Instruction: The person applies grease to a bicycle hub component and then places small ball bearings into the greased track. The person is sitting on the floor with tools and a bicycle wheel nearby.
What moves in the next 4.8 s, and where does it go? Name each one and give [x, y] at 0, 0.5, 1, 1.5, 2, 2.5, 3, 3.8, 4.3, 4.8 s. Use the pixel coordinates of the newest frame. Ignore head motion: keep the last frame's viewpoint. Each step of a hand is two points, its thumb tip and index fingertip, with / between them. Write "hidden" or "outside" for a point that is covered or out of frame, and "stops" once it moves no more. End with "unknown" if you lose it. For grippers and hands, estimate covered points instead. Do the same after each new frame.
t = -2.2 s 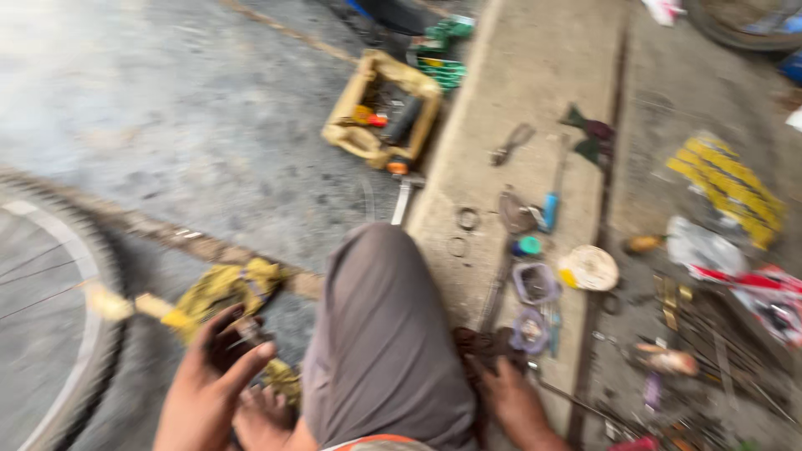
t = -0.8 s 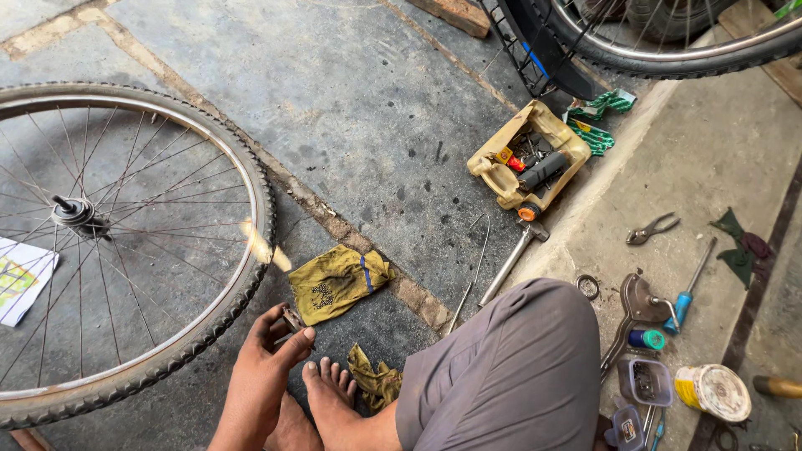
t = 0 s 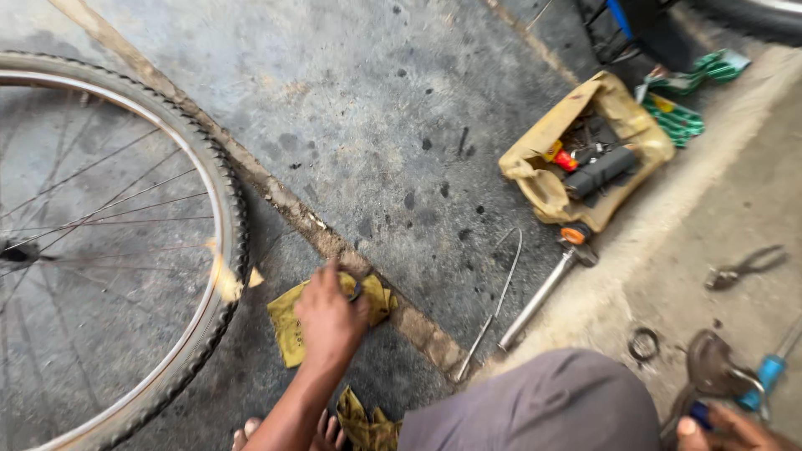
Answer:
metal hub ring: [352, 289] [274, 278] [372, 275] [383, 247] [400, 240] stops
bunch of small ball bearings: [305, 334] [305, 334] [305, 334] [305, 334] [305, 334] [305, 334] [306, 313] [304, 314] [306, 317] hidden
left hand: [362, 299]/[329, 257] [308, 280]/[250, 245] [388, 274]/[362, 232] [386, 252]/[379, 211] [263, 344]/[248, 343] [290, 348]/[267, 356] [290, 334]/[284, 338] [301, 335]/[288, 332] [282, 336]/[286, 317] [287, 338]/[300, 320]
right hand: [676, 384]/[688, 348] [645, 317]/[666, 292] [596, 317]/[608, 289] [509, 261]/[525, 234] [436, 306]/[427, 265] [337, 299]/[342, 257] [342, 295]/[349, 279] [320, 299]/[330, 284] [320, 297]/[322, 277] [320, 313]/[315, 270]

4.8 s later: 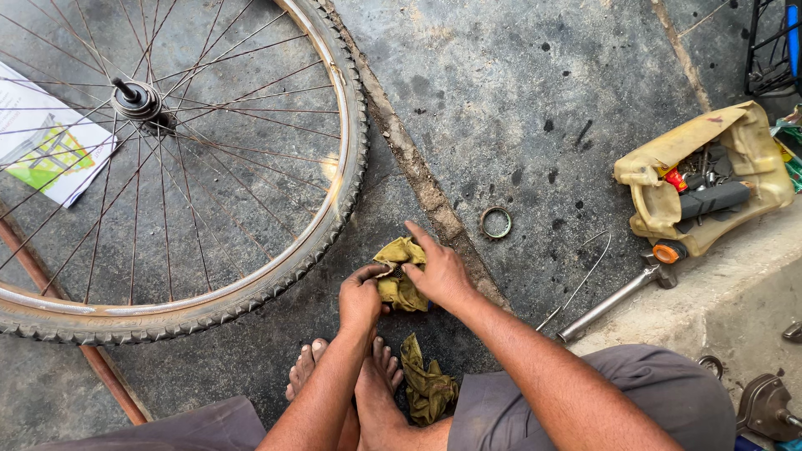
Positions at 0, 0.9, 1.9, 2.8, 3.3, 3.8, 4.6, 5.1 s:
yellow cloth with blue stripe: [400, 274] [396, 268] outside [495, 411] [476, 446] outside outside outside
bunch of small ball bearings: hidden hidden hidden [453, 357] [448, 365] [402, 355] [411, 373] [425, 374]
left hand: [373, 282]/[388, 269] [369, 247]/[398, 266] [376, 324]/[442, 338] [426, 331]/[456, 326] [413, 334]/[446, 325] [376, 338]/[404, 327] [387, 338]/[412, 331] [397, 345]/[421, 338]
right hand: [410, 269]/[416, 228] [398, 286]/[406, 264] [475, 386]/[472, 346] [510, 313]/[504, 301] [493, 335]/[476, 293] [461, 355]/[453, 344] [467, 353]/[477, 327] [473, 323]/[429, 327]

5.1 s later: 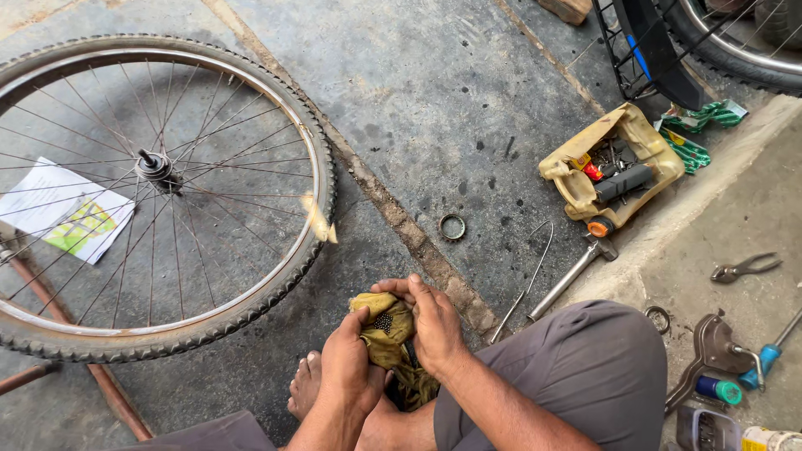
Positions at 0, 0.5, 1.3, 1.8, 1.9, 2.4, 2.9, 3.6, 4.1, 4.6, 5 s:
metal hub ring: [452, 227] [452, 227] [452, 227] [452, 227] [452, 227] [452, 227] [450, 215] [388, 274] [338, 269] [344, 301] [380, 285]
yellow cloth with blue stripe: [382, 328] [386, 301] [365, 294] [426, 253] [426, 247] [386, 278] [340, 260] stops
bunch of small ball bearings: [382, 322] [403, 298] [426, 288] [496, 235] [496, 233] [499, 223] [519, 211] [513, 215] hidden hidden hidden
left hand: [360, 309]/[381, 304] [369, 307]/[388, 301] [322, 302]/[333, 288] [373, 287]/[391, 273] [359, 281]/[379, 270] [302, 296]/[292, 306] [454, 239]/[444, 200] [405, 263]/[398, 257] [349, 254]/[343, 245] [333, 276]/[343, 278] [363, 270]/[381, 271]
right hand: [415, 276]/[383, 288] [408, 271]/[384, 282] [430, 262]/[417, 271] [495, 217]/[485, 225] [494, 214]/[486, 221] [497, 207]/[489, 214] [523, 193]/[513, 198] [511, 197]/[501, 203] [453, 252]/[450, 254] [394, 283]/[390, 281] [400, 279]/[391, 276]

